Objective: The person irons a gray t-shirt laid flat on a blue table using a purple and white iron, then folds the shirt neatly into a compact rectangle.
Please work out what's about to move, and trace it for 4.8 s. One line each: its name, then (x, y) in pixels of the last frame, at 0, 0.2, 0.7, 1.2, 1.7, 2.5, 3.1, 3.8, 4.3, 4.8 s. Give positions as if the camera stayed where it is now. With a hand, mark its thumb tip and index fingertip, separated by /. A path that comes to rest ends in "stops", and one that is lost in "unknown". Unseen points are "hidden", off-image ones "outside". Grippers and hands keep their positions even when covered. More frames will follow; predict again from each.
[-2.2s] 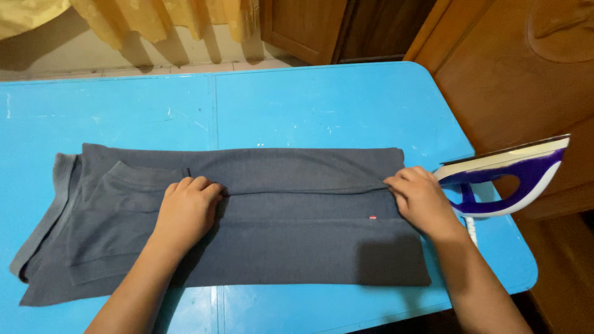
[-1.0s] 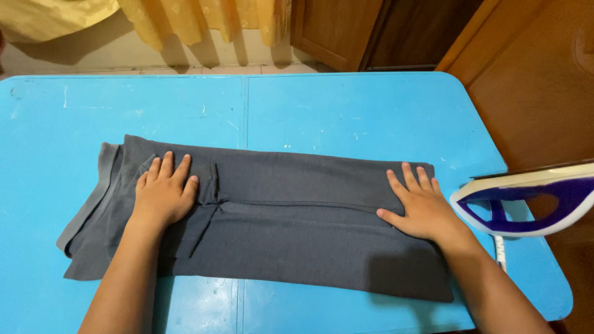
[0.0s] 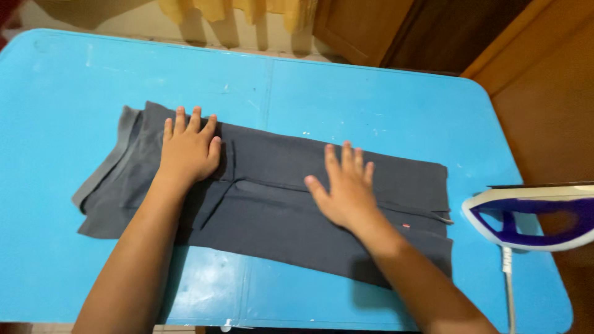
left hand: (215, 141)/(211, 116) (201, 145)/(195, 119) (197, 143)/(188, 118) (195, 141)/(177, 115) (186, 145)/(163, 117) (103, 222)/(99, 216) (98, 221)/(77, 215) (180, 255)/(197, 240) (198, 268)/(201, 252) (237, 263)/(243, 252)
right hand: (309, 181)/(332, 147) (285, 197)/(309, 160) (299, 199)/(323, 162) (311, 200)/(332, 164) (312, 199)/(333, 164) (371, 216)/(379, 198) (425, 246)/(440, 232) (457, 291)/(472, 277) (462, 295)/(478, 279) (414, 295)/(418, 288)

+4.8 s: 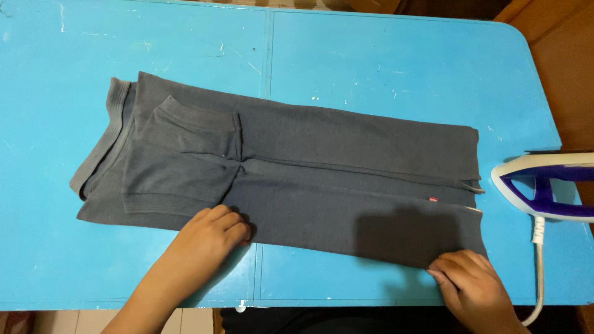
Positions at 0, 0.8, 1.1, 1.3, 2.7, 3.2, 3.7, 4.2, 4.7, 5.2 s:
gray collared t-shirt: (282, 174) (284, 173) (284, 173) (284, 173) (284, 173) (286, 177) (292, 163) (299, 151) (287, 151) (293, 157)
left hand: (243, 242)/(249, 230) (222, 206)/(217, 190) (194, 183)/(170, 146) (192, 181)/(170, 143) (208, 152)/(187, 111) (185, 184)/(145, 161) (190, 133)/(163, 103) (210, 97)/(193, 63) (316, 260)/(321, 239) (387, 320)/(386, 306)
right hand: (431, 274)/(435, 266) (426, 259)/(434, 234) (391, 248)/(410, 194) (392, 249)/(411, 195) (401, 196)/(406, 155) (372, 161)/(378, 121) (386, 160)/(399, 124) (407, 191)/(423, 156) (434, 177)/(442, 153) (443, 177)/(449, 145)

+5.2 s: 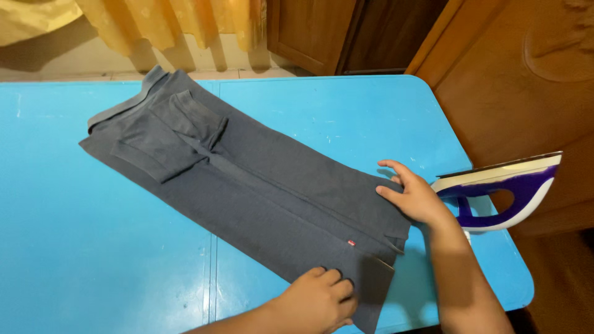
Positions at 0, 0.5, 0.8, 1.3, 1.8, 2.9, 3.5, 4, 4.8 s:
gray collared t-shirt: (247, 182) (250, 183) (250, 185) (249, 182) (231, 166) (214, 161) (212, 161) (209, 159) (204, 152)
left hand: (347, 322)/(345, 309) (335, 275)/(341, 263) (321, 267)/(333, 251) (314, 256)/(304, 247) (222, 197)/(218, 181) (205, 184)/(196, 187) (199, 179)/(195, 185) (192, 175)/(192, 171) (173, 168)/(174, 158)
right hand: (378, 189)/(378, 163) (404, 173)/(384, 170) (381, 190)/(372, 169) (378, 168)/(370, 171) (308, 112)/(298, 117) (266, 119)/(262, 120) (265, 117)/(262, 112) (263, 122)/(267, 108) (255, 99)/(257, 91)

